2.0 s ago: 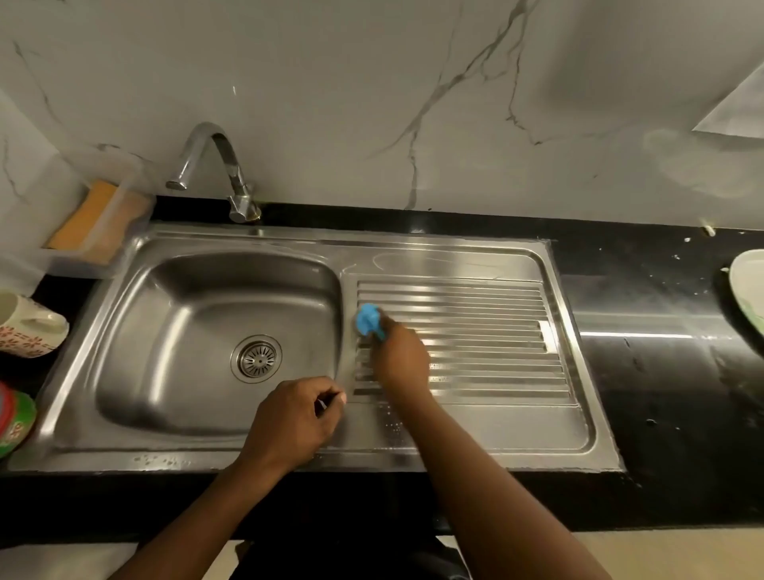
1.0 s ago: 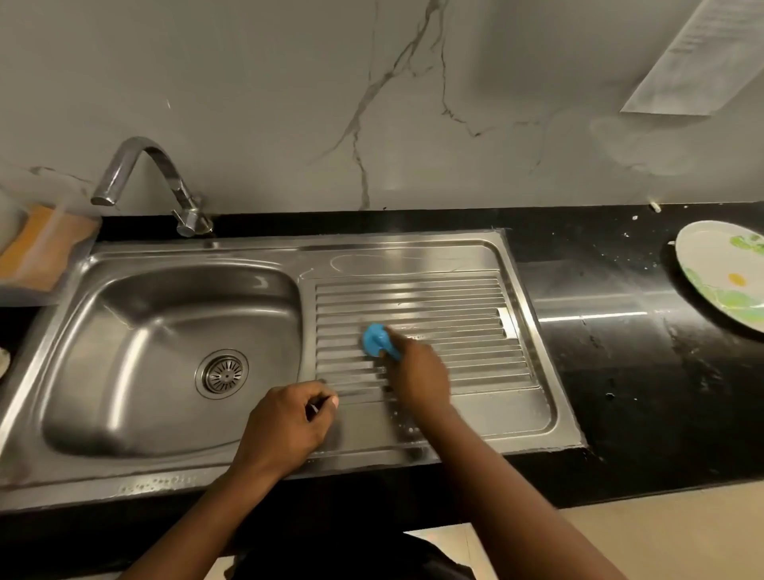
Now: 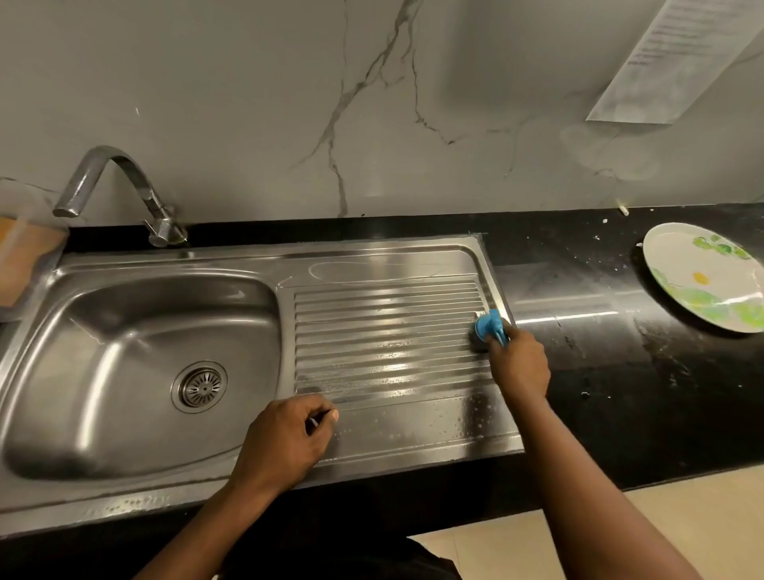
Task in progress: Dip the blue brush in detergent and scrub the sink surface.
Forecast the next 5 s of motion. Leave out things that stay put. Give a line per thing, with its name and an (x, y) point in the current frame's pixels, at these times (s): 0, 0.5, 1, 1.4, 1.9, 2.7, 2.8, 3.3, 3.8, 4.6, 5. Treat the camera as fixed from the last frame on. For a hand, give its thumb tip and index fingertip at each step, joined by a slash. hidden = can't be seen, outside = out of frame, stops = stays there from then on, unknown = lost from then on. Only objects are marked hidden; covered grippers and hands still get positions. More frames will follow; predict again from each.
blue scrub brush: (491, 326) (468, 332) (364, 326) (479, 312) (291, 325) (305, 310) (299, 311) (468, 292) (363, 311) (493, 315) (481, 282)
left hand: (338, 412)/(338, 420) (343, 409)/(342, 421) (337, 404)/(337, 410) (327, 405)/(328, 413) (305, 421)/(305, 425) (310, 414)/(308, 418) (305, 410)/(306, 414) (314, 403)/(313, 411) (326, 402)/(326, 408) (362, 401)/(361, 410) (349, 403)/(347, 409)
right hand: (496, 340)/(503, 329) (473, 344)/(476, 330) (371, 337)/(373, 314) (486, 324)/(489, 314) (300, 334)/(301, 308) (319, 325)/(316, 298) (315, 325)/(312, 295) (475, 305)/(475, 299) (372, 322)/(372, 300) (495, 329)/(505, 303) (485, 294)/(491, 277)

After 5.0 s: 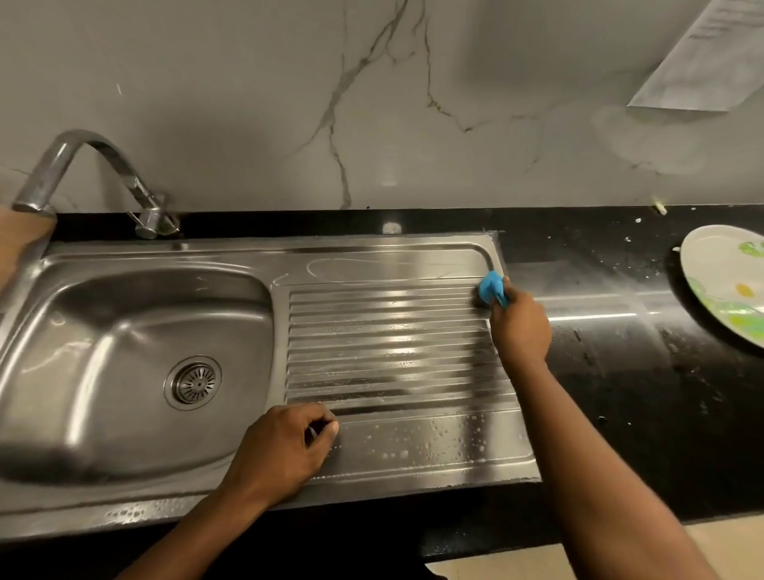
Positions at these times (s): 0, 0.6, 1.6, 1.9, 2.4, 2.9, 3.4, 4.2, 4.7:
blue scrub brush: (493, 288) (489, 278) (356, 248) (384, 244) (352, 246) (382, 248) (282, 261) (144, 340) outside
left hand: (337, 424)/(335, 430) (344, 402)/(346, 408) (304, 424)/(307, 429) (302, 416)/(304, 420) (288, 408)/(290, 411) (291, 407)/(291, 414) (272, 415)/(274, 422) (137, 433)/(140, 435) outside
right hand: (496, 302)/(504, 282) (493, 291)/(501, 271) (353, 257)/(357, 253) (387, 255)/(392, 241) (351, 258)/(356, 252) (382, 258)/(390, 254) (282, 271)/(294, 261) (147, 347)/(158, 319) outside

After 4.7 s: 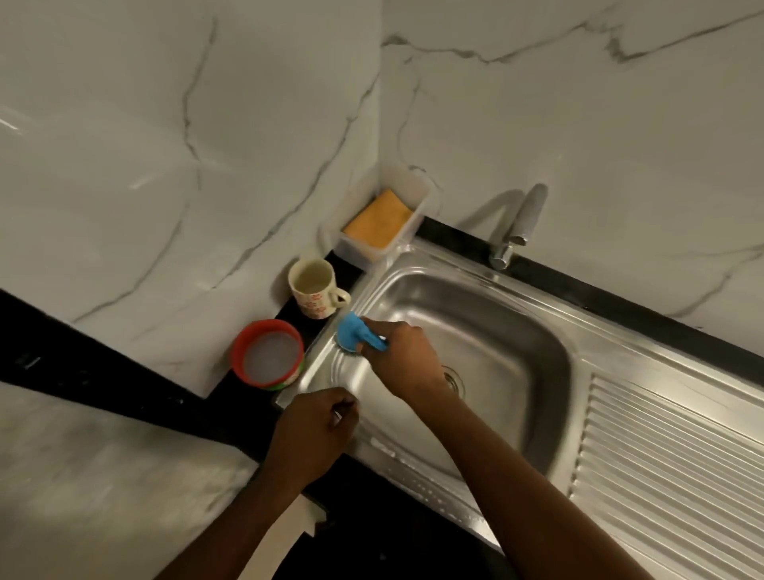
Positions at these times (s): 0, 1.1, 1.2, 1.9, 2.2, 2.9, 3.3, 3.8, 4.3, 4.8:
blue scrub brush: (355, 334) (294, 341) (339, 341) (687, 379) (604, 362) (623, 369) (672, 363) (715, 399) (621, 364) outside
left hand: (358, 407)/(359, 408) (302, 399)/(298, 411) (321, 401)/(320, 407) (531, 445)/(520, 441) (553, 464)/(549, 466) (585, 476)/(581, 483) (588, 487)/(588, 495) (607, 493)/(602, 500) (595, 490)/(595, 497) (617, 495)/(616, 504)
right hand: (361, 342)/(360, 317) (296, 350)/(303, 344) (344, 351)/(346, 345) (678, 382)/(688, 382) (611, 373)/(621, 351) (632, 384)/(640, 362) (675, 374)/(680, 372) (725, 415)/(730, 407) (628, 377)/(635, 362) outside

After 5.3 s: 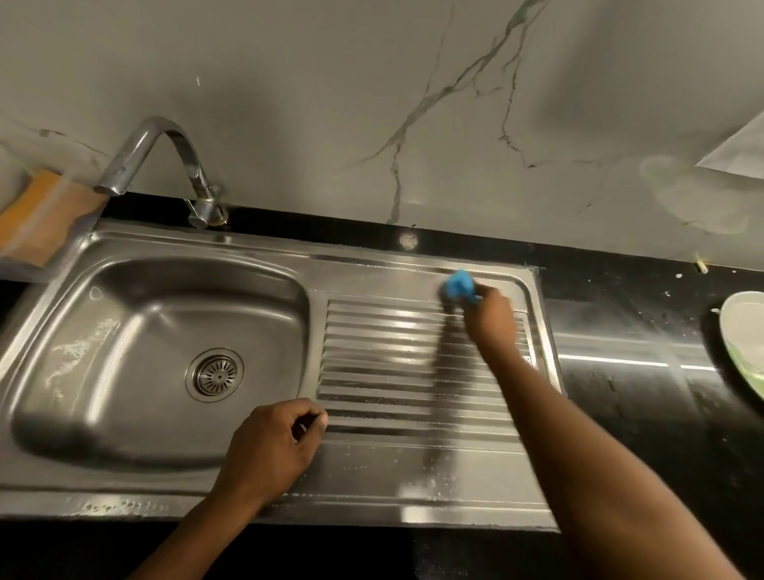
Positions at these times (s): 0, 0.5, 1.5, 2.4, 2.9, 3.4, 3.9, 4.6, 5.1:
blue scrub brush: (461, 287) (395, 276) (366, 297) (402, 314) (411, 327) (535, 349) (346, 325) (365, 309) (306, 349)
left hand: (327, 417)/(328, 421) (321, 422)/(323, 426) (342, 415)/(344, 420) (353, 413)/(355, 418) (351, 419)/(351, 425) (354, 415)/(356, 420) (344, 424)/(343, 430) (300, 425)/(300, 431) (250, 421)/(247, 426)
right hand: (466, 298)/(467, 300) (399, 284)/(403, 283) (370, 308)/(378, 296) (406, 327)/(409, 312) (417, 341)/(412, 335) (536, 363)/(540, 362) (357, 343)/(362, 311) (372, 320)/(377, 308) (316, 362)/(320, 328)

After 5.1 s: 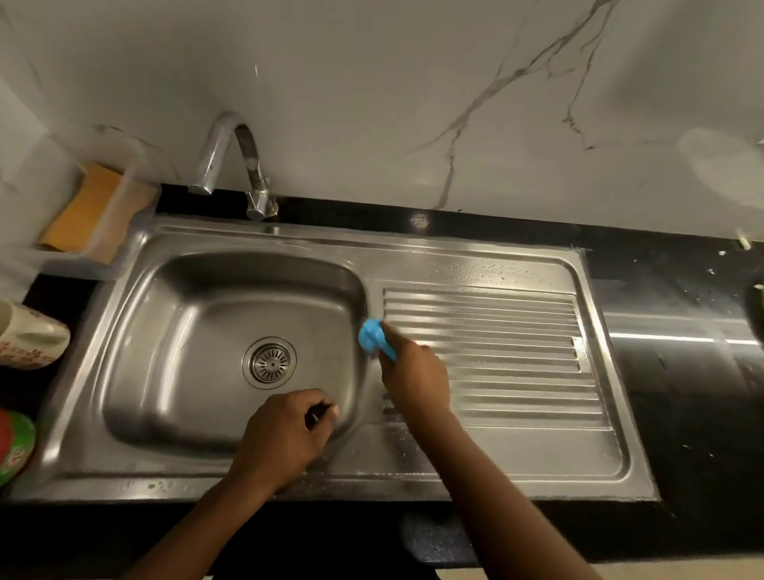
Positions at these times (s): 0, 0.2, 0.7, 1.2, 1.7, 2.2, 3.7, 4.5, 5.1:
blue scrub brush: (375, 337) (379, 359) (364, 245) (323, 249) (280, 238) (368, 240) (289, 256) (259, 249) (245, 244)
left hand: (337, 408)/(334, 413) (325, 397)/(320, 403) (262, 387)/(262, 391) (237, 373)/(239, 379) (231, 385)/(233, 391) (229, 387)/(228, 394) (189, 383)/(192, 388) (173, 386)/(174, 391) (160, 386)/(162, 391)
right hand: (386, 350)/(386, 317) (392, 377)/(391, 339) (366, 262)/(372, 252) (332, 260)/(339, 235) (283, 253)/(299, 231) (364, 254)/(374, 247) (304, 281)/(304, 239) (269, 265)/(276, 232) (263, 258)/(260, 224)

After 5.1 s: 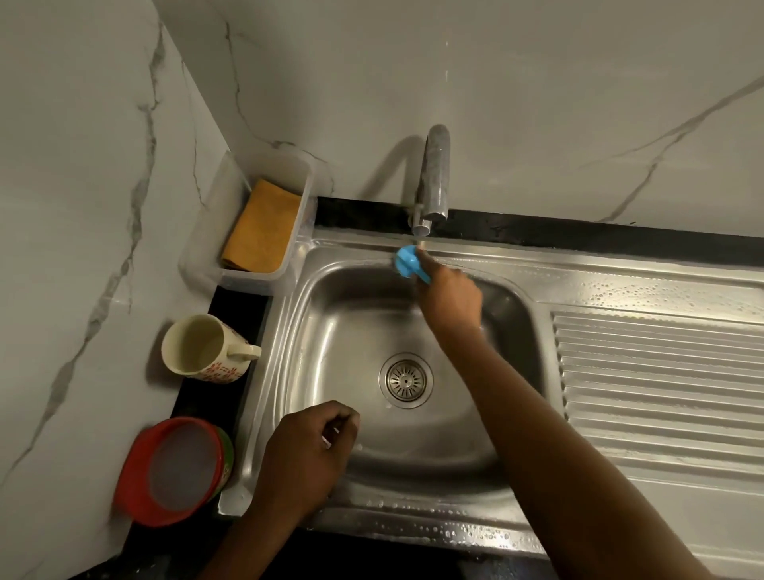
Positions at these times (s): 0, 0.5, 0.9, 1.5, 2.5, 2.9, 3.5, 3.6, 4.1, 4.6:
blue scrub brush: (409, 262) (350, 253) (419, 258) (446, 259) (398, 263) (329, 249) (306, 270) (307, 242) (289, 328) (297, 276)
clear plastic tub with orange cloth: (253, 221) (253, 221) (253, 221) (253, 221) (253, 221) (258, 216) (240, 200) (232, 201) stops
left hand: (358, 416)/(360, 421) (365, 417)/(369, 423) (355, 424)/(358, 427) (357, 431)/(360, 437) (326, 332)/(326, 326) (283, 271)/(264, 241) (270, 281)/(260, 282) (261, 282)/(254, 286) (264, 259)/(246, 277) (266, 261)/(249, 273)
right hand: (427, 276)/(426, 241) (363, 261)/(364, 235) (435, 279)/(438, 242) (461, 280)/(463, 239) (409, 280)/(415, 245) (335, 257)/(343, 235) (317, 277)/(319, 248) (317, 250)/(319, 223) (294, 338)/(298, 311) (301, 283)/(307, 263)

